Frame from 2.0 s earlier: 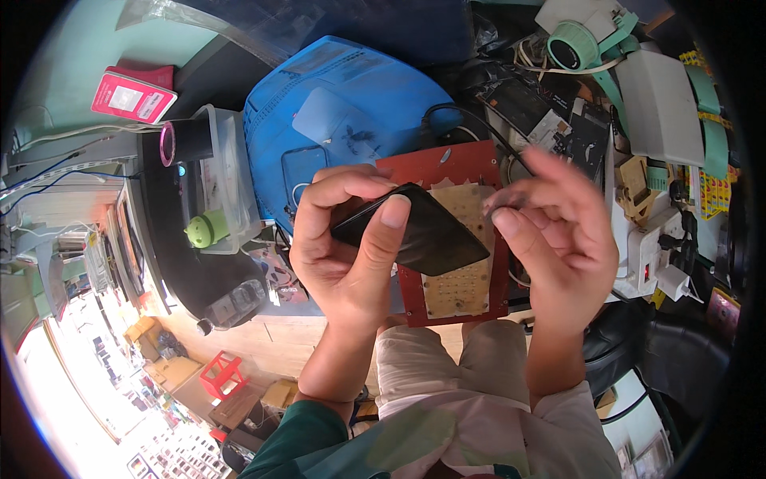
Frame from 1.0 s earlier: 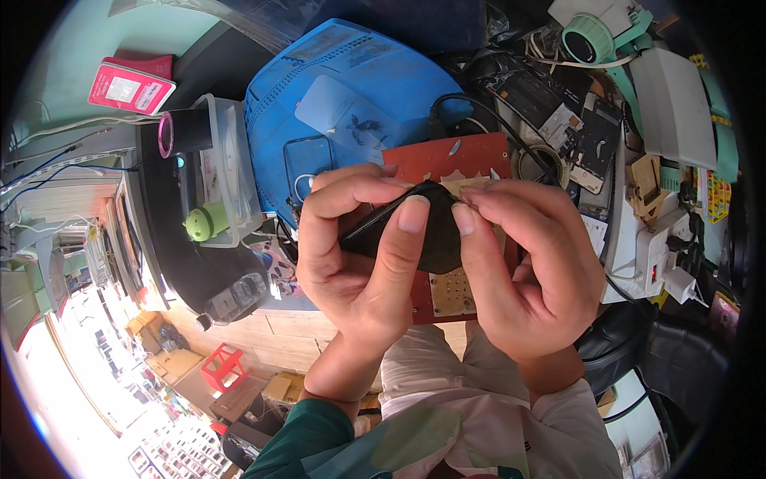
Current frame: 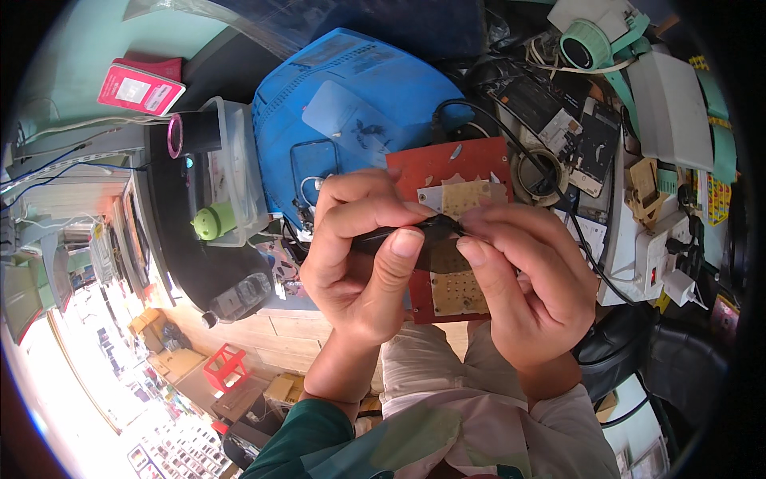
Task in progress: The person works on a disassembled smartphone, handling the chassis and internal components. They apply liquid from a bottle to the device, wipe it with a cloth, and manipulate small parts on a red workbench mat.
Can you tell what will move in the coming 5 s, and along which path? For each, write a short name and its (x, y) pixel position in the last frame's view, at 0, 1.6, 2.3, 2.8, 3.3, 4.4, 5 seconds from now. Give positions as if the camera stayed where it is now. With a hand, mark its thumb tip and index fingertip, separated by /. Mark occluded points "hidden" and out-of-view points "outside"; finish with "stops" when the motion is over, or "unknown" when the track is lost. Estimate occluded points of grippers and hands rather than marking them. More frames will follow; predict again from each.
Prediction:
black smartphone: (433, 242) (409, 266) (411, 263) (411, 265) (415, 264) (420, 266) (421, 266)
thin metal razor blade: (458, 235) (435, 278) (434, 278) (433, 280) (439, 278) (444, 273) (446, 275)
left hand: (419, 237)/(407, 210) (417, 277)/(406, 211) (416, 271)/(417, 215) (417, 272)/(422, 229) (417, 266)/(419, 227) (418, 273)/(426, 236) (417, 271)/(426, 237)
right hand: (472, 246)/(479, 227) (457, 283)/(461, 267) (457, 281)/(459, 266) (452, 287)/(457, 268) (452, 286)/(457, 266) (452, 287)/(461, 265) (456, 289)/(467, 267)

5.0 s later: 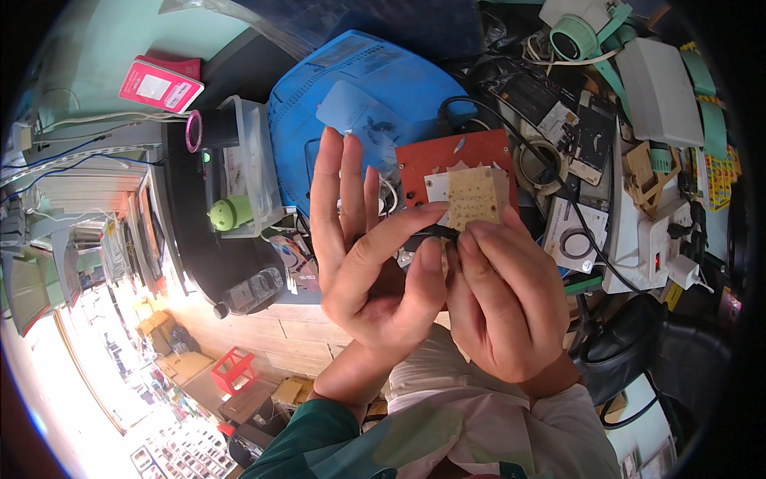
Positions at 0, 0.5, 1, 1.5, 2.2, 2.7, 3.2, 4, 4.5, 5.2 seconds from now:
black smartphone: (427, 236) (431, 232) (430, 230) (433, 223) (420, 209) (419, 205) (423, 201) (417, 195) (410, 196) (399, 198)
thin metal razor blade: (451, 244) (454, 243) (453, 235) (455, 222) (449, 209) (445, 199) (447, 195) (439, 198) (434, 208) (426, 212)
left hand: (424, 242)/(431, 207) (425, 239)/(427, 204) (427, 237)/(427, 194) (419, 239)/(430, 187) (393, 208)/(387, 159) (389, 204)/(383, 155) (396, 201)/(391, 158) (405, 212)/(396, 166) (417, 215)/(397, 173) (415, 217)/(402, 174)
right hand: (462, 260)/(469, 233) (466, 257)/(473, 232) (470, 251)/(473, 222) (470, 236)/(474, 215) (470, 226)/(470, 203) (466, 213)/(467, 192) (465, 212)/(466, 186) (456, 218)/(455, 192) (454, 228)/(451, 199) (444, 226)/(441, 198)

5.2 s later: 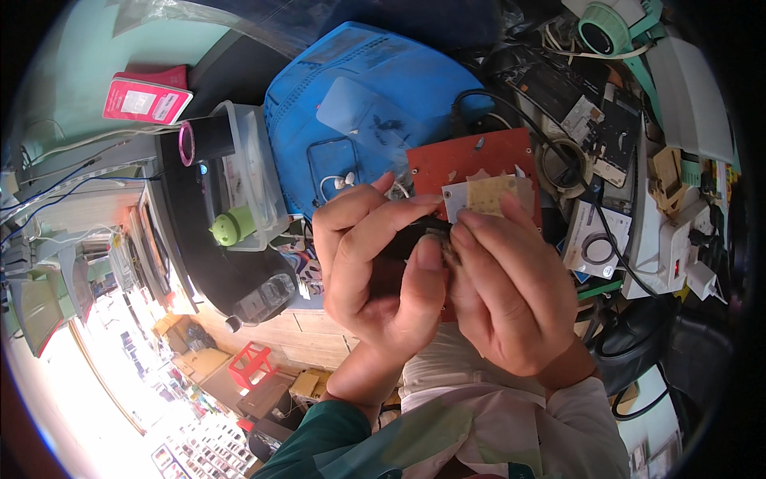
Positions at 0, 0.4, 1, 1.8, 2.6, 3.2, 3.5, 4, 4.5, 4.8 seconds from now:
black smartphone: (416, 234) (414, 238) (414, 244) (438, 256) (471, 285) (478, 286) stops
thin metal razor blade: (449, 250) (443, 256) (443, 259) (434, 227) (446, 256) (436, 264) (440, 277) (445, 279) (451, 280) (455, 281)
clear plastic bottle with black cap: (263, 299) (263, 299) (263, 299) (263, 299) (263, 299) (263, 299) (263, 299) (263, 297) (332, 411) (589, 270)
left hand: (434, 246)/(419, 200) (425, 258)/(415, 209) (430, 260)/(415, 214) (409, 229)/(398, 173) (454, 282)/(416, 231) (451, 284)/(433, 231) (426, 309)/(407, 255) (391, 348)/(387, 333) (406, 310)/(402, 272) (450, 286)/(450, 249)
right hand: (467, 254)/(466, 230) (464, 262)/(460, 233) (469, 264)/(461, 237) (470, 235)/(469, 217) (483, 258)/(474, 244) (489, 259)/(482, 244) (499, 306)/(500, 241) (285, 315)/(254, 278) (357, 406)/(310, 357) (641, 283)/(606, 211)

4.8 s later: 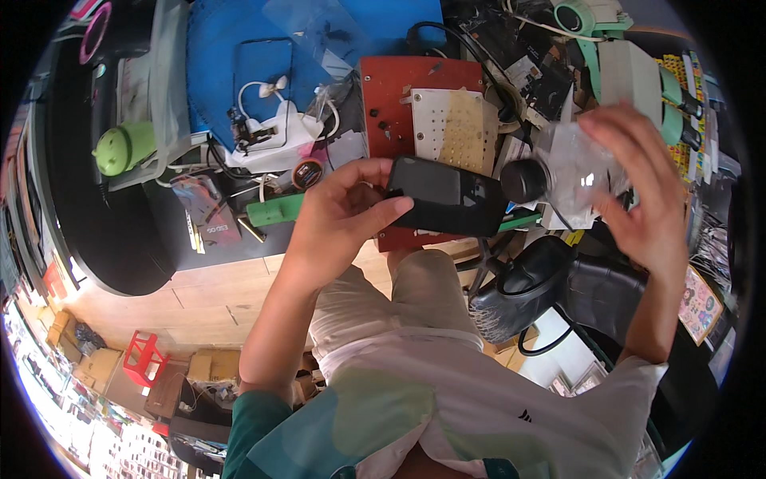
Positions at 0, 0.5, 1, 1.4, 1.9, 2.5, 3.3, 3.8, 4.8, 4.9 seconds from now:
clear plastic bottle with black cap: (572, 170) hidden hidden hidden hidden hidden hidden hidden hidden (503, 133)
left hand: (404, 203)/(394, 167) (402, 234)/(391, 184) (401, 229)/(395, 180) (401, 227)/(394, 178) (400, 223)/(398, 178) (401, 225)/(402, 181) (401, 216)/(403, 175) stops

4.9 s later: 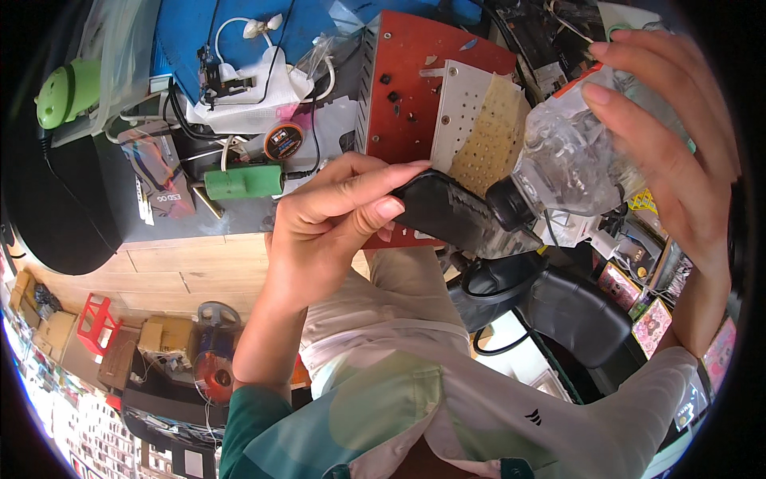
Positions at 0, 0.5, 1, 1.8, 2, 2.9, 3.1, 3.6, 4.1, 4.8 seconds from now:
black smartphone: (462, 216) (445, 205) (456, 210) (459, 210) (466, 217) (463, 226) (467, 220) (459, 218) (481, 240) (466, 230)
thin metal razor blade: (468, 206) hidden hidden hidden hidden hidden hidden (463, 216) (460, 243) (466, 238)
clear plastic bottle with black cap: (572, 150) (578, 158) (587, 143) (668, 87) (620, 3) (89, 201) (81, 202) (90, 204) stops
left hand: (397, 210)/(410, 169) (407, 195)/(424, 165) (411, 194)/(428, 164) (410, 190)/(428, 163) (419, 189)/(440, 161) (428, 192)/(445, 167) (419, 190)/(439, 163) (393, 197)/(406, 165) (401, 215)/(420, 184) (406, 214)/(421, 184)
right hand: (641, 136)/(597, 83) (636, 138)/(595, 89) (642, 131)/(596, 77) (641, 140)/(643, 28) unknown

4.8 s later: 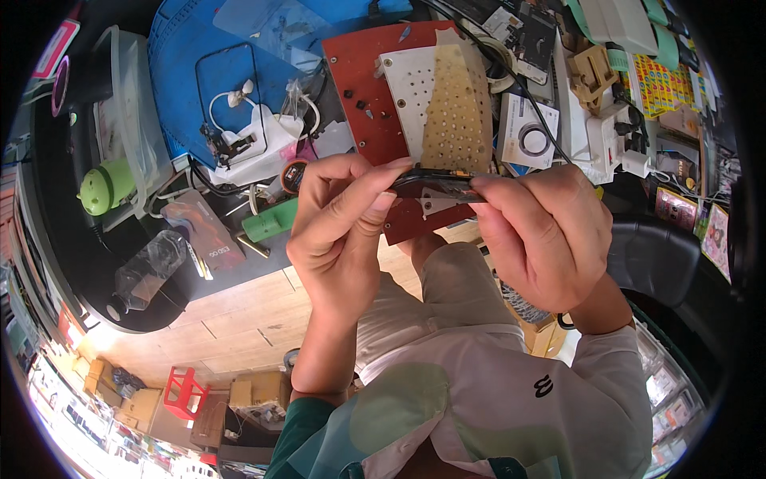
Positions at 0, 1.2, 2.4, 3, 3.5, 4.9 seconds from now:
black smartphone: (455, 189) (456, 180) (451, 179) (458, 177) (452, 176) (453, 170)
thin metal razor blade: (452, 195) (456, 180) (460, 174) (461, 175) (459, 168) (456, 166)
left hand: (397, 195)/(395, 164) (385, 187)/(386, 155) (384, 181)/(384, 152) (384, 183)/(384, 154) (381, 183)/(381, 155) (378, 177)/(380, 147)
right hand: (491, 195)/(495, 177) (490, 204)/(494, 170) (490, 176)/(498, 162) (506, 210)/(500, 164) (491, 176)/(497, 160) (497, 184)/(499, 157)

